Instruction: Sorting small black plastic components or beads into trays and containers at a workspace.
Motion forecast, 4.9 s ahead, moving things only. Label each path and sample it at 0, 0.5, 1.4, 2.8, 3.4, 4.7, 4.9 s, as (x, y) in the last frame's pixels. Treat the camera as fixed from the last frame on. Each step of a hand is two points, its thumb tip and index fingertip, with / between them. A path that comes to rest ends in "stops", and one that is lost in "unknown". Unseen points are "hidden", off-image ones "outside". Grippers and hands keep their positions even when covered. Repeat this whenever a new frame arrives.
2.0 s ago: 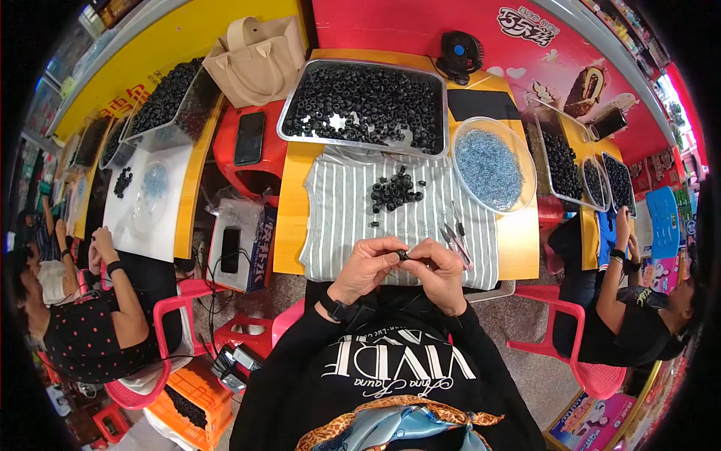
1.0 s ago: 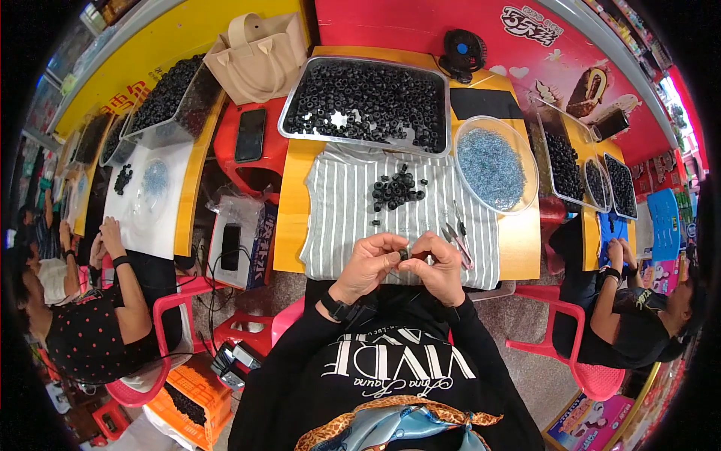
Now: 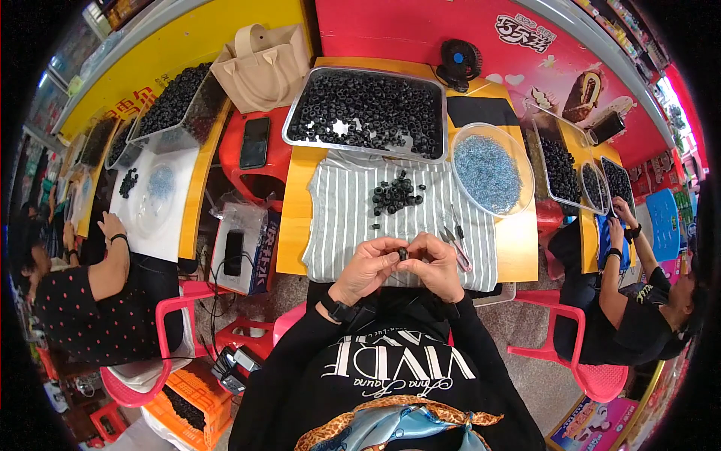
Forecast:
black plastic ring component: (402, 254) (402, 251) (402, 254) (401, 253) (384, 235) (391, 249) (390, 249)
left hand: (394, 255)/(404, 244) (392, 251)/(401, 242) (397, 261)/(400, 250) (396, 255)/(408, 231) (379, 238)/(384, 226) (385, 253)/(391, 241) (386, 253)/(391, 241)
right hand: (399, 264)/(412, 258) (401, 263)/(409, 259) (401, 263)/(410, 261) (410, 261)/(411, 257) (407, 260)/(410, 254) (401, 247)/(401, 248) (399, 248)/(401, 248)

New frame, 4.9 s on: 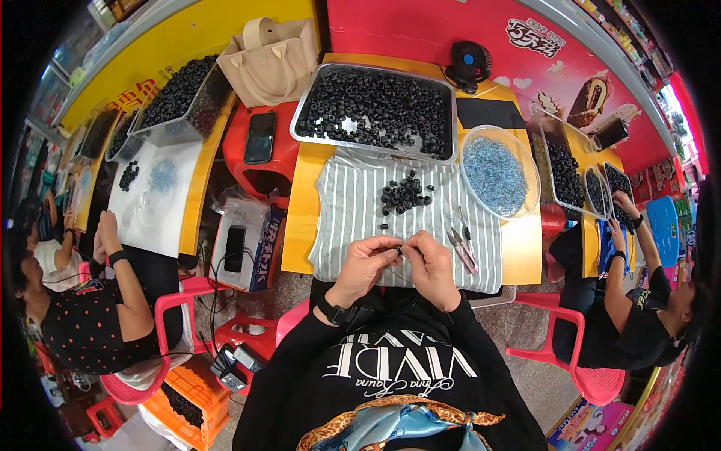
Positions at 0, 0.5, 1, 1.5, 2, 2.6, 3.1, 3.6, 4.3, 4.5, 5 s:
right hand: (407, 248)/(409, 249) (407, 249)/(406, 250) (402, 245)/(403, 246) (400, 245)/(402, 247) (402, 248)/(400, 248) (416, 260)/(418, 251) (404, 260)/(406, 256) (403, 264)/(406, 260) (395, 262)/(399, 257) stops

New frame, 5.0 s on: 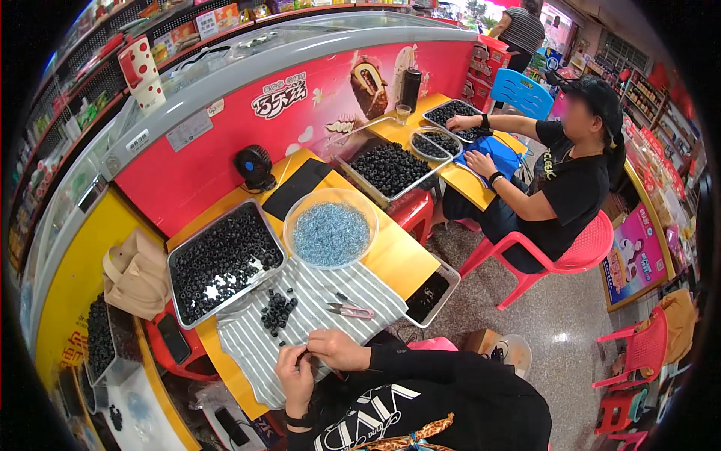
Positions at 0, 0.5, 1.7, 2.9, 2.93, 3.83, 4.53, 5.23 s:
black plastic ring component: (304, 354) (316, 339) (314, 347) (314, 349) (313, 348) hidden hidden hidden
left hand: (306, 354)/(305, 348) (310, 343)/(312, 332) (312, 351)/(312, 341) (315, 353)/(314, 333) (314, 353)/(310, 332) (313, 356)/(309, 333) (306, 353)/(296, 344) (306, 354)/(306, 347)
right hand: (313, 353)/(314, 350) (321, 345)/(321, 342) (321, 350)/(321, 347) (325, 346)/(321, 342) (324, 347)/(320, 343) (322, 351)/(316, 348) (372, 212)/(369, 204) (302, 319)/(296, 318)

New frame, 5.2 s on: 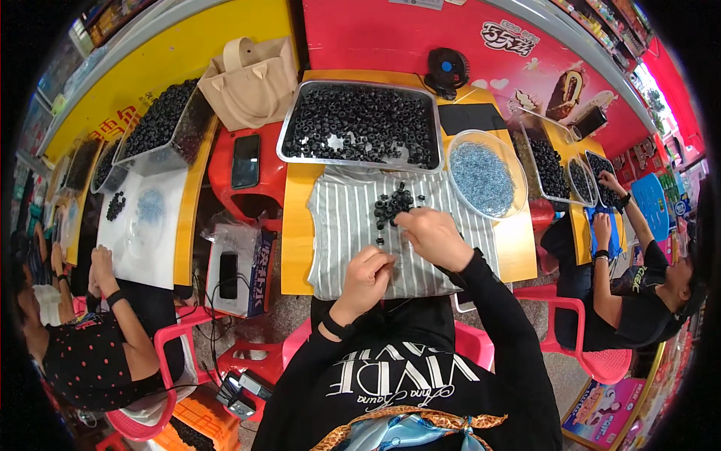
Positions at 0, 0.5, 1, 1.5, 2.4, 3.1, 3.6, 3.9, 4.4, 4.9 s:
black plastic ring component: hidden (390, 227) (411, 262) (382, 269) (385, 267) (373, 262) (371, 259) (370, 252) (389, 259) (392, 263)
small black plastic insert: (380, 240) (380, 240) (380, 240) (380, 240) (380, 240) (380, 240) (387, 245) (391, 248) (398, 259) hidden
round black plastic cap: hidden hidden (429, 267) (400, 234) stops
left hand: (386, 266)/(393, 260) (386, 260)/(391, 255) (390, 262)/(394, 253) (378, 270)/(383, 262) (377, 266)/(381, 258) (365, 263)/(375, 255) (360, 260)/(372, 254) (360, 250)/(369, 242) (378, 260)/(387, 249) (385, 264)/(392, 254)
right hand: (411, 233)/(407, 227) (401, 231)/(399, 222) (413, 267)/(415, 257) (410, 239)/(413, 236) (394, 271)/(396, 268) (395, 250)/(396, 247) (387, 245)/(388, 241) (394, 254)/(396, 248) (403, 260)/(400, 259) (401, 264)/(400, 264)

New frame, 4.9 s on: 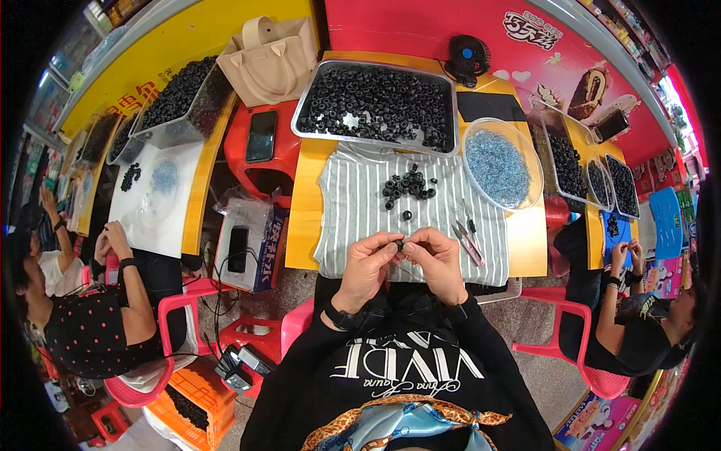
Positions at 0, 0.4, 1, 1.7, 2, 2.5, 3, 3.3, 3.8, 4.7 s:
black plastic ring component: (399, 245) (401, 247) (401, 250) (404, 257) (401, 249) (387, 241) (382, 234) stops
thin black-handled pick tool: (470, 224) (470, 224) (470, 224) (470, 224) (470, 224) (470, 224) (470, 224) (469, 225) (463, 234) (407, 249)
left hand: (392, 246)/(400, 236) (396, 249)/(403, 238) (398, 252)/(404, 243) (401, 264)/(414, 250) (391, 248)/(409, 242) (381, 237)/(395, 235) (370, 231)/(385, 228) (371, 232)/(387, 227) (376, 233)/(389, 228) (381, 241)/(388, 226)
right hand: (408, 246)/(406, 246) (410, 248)/(408, 248) (407, 252)/(409, 253) (401, 262)/(418, 260) (401, 257)/(415, 257) (438, 256)/(443, 256) (470, 231)/(475, 233) (472, 232)/(479, 232) (461, 244)/(461, 237) (421, 267)/(409, 250)

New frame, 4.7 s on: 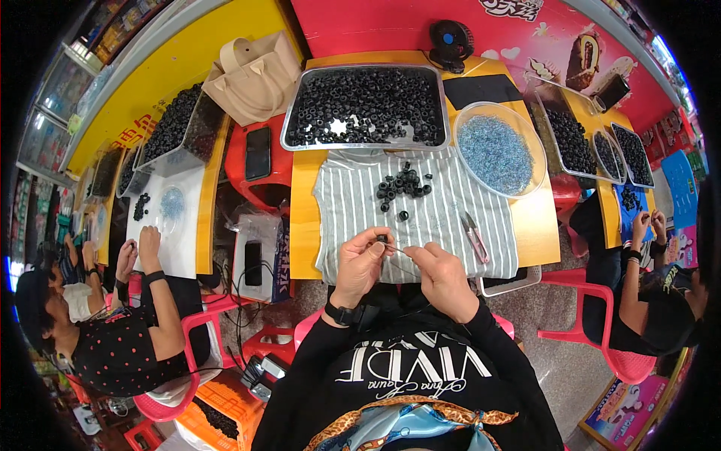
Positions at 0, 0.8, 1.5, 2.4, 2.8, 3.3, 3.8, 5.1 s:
black plastic ring component: (382, 239) (388, 249) (391, 249) (387, 242) (383, 246) (384, 244) (389, 251) (402, 264)
thin black-handled pick tool: (402, 251) (399, 253) (402, 255) (403, 250) hidden hidden hidden (486, 232)
left hand: (381, 244)/(387, 228) (397, 252)/(395, 240) (400, 253)/(399, 241) (393, 246)/(394, 235) (374, 247)/(389, 235) (370, 248)/(389, 235) (377, 250)/(391, 242) (400, 273)/(409, 231)
right hand: (423, 266)/(408, 251) (420, 277)/(406, 256) (426, 278)/(412, 257) (427, 267)/(412, 252) (488, 233)/(486, 227) (483, 231)/(487, 229) (477, 232)/(480, 226) (405, 271)/(399, 261)

